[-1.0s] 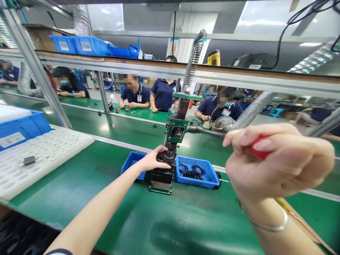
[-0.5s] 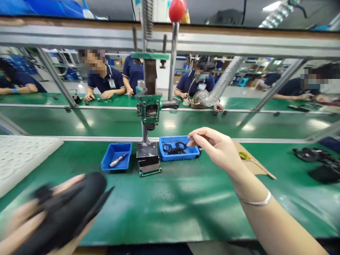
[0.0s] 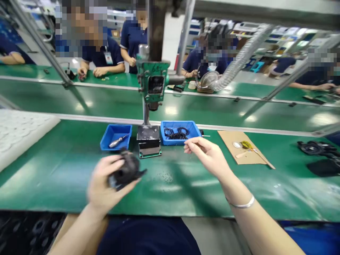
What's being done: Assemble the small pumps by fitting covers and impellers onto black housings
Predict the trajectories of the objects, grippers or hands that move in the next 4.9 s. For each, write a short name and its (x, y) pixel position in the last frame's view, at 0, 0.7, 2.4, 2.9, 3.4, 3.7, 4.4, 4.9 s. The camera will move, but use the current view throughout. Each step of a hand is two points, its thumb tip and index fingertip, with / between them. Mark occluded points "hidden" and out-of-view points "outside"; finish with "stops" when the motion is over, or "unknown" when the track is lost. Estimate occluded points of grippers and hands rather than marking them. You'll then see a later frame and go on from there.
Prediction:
black pump housing with cover: (125, 171) (156, 178) (322, 176) (317, 170) stops
left hand: (133, 180)/(124, 165) (153, 189)/(153, 170) unknown
right hand: (189, 145)/(185, 146) (152, 180)/(154, 157) (332, 168)/outside (308, 168)/(325, 165) (199, 161)/(195, 154) (184, 144)/(182, 139) (154, 155)/(160, 152) (149, 155)/(156, 147)

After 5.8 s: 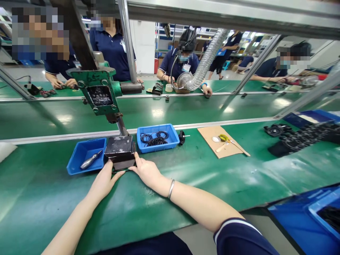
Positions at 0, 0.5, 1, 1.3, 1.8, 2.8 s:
right hand: (128, 170)/(134, 154) (130, 169)/(136, 153) (155, 153)/(150, 153) (152, 152)/(147, 154) (140, 157)/(138, 160) (186, 148)/(182, 150)

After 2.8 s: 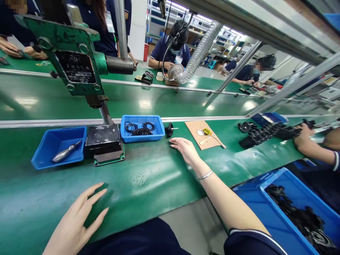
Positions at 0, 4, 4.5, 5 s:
blue tray of black O-rings: (142, 128) (161, 122) (149, 132) (142, 130)
right hand: (174, 140)/(171, 141) (178, 135)/(179, 136) (163, 140)/(164, 139) (101, 196)/(98, 193)

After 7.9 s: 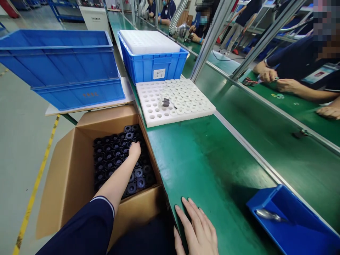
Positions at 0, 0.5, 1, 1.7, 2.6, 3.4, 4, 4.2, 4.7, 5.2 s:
bunch of four black housings: hidden (134, 152) (151, 183) outside outside outside outside outside outside outside
left hand: (142, 147)/(139, 144) (132, 149)/(130, 148) (141, 173)/(144, 179) (215, 249)/(205, 216) outside/(210, 250) outside/(208, 252) outside/(201, 249) outside outside outside/(251, 251)
right hand: (178, 226)/(176, 206) (178, 229)/(177, 209) outside/(192, 241) outside outside outside outside outside outside outside

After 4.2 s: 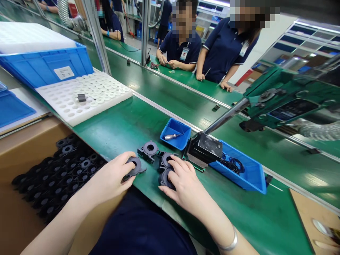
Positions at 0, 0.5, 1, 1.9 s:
bunch of four black housings: (151, 164) (159, 163) (157, 162) (131, 148)
left hand: (133, 174)/(135, 171) (142, 176)/(157, 151) (146, 176)/(155, 151) (128, 168)/(141, 138)
right hand: (161, 186)/(170, 179) (175, 177)/(172, 166) (177, 172)/(169, 166) (150, 154)/(139, 151)

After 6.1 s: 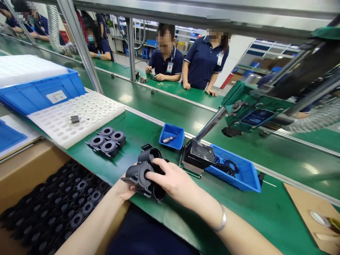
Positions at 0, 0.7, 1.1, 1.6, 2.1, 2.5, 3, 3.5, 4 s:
bunch of black housings: (146, 174) (150, 167) (150, 167) (158, 169) (163, 173) (159, 173) (145, 165) (142, 163) (142, 161)
single black housing: hidden hidden hidden hidden hidden hidden (154, 172) (161, 169) (173, 172)
right hand: (158, 177)/(146, 174) (151, 170)/(148, 170) (153, 168)/(151, 169) (158, 169)/(156, 165) (162, 175)/(163, 173) (161, 177)/(160, 174) (155, 180)/(155, 171) (159, 176)/(161, 167) (168, 177)/(173, 172)

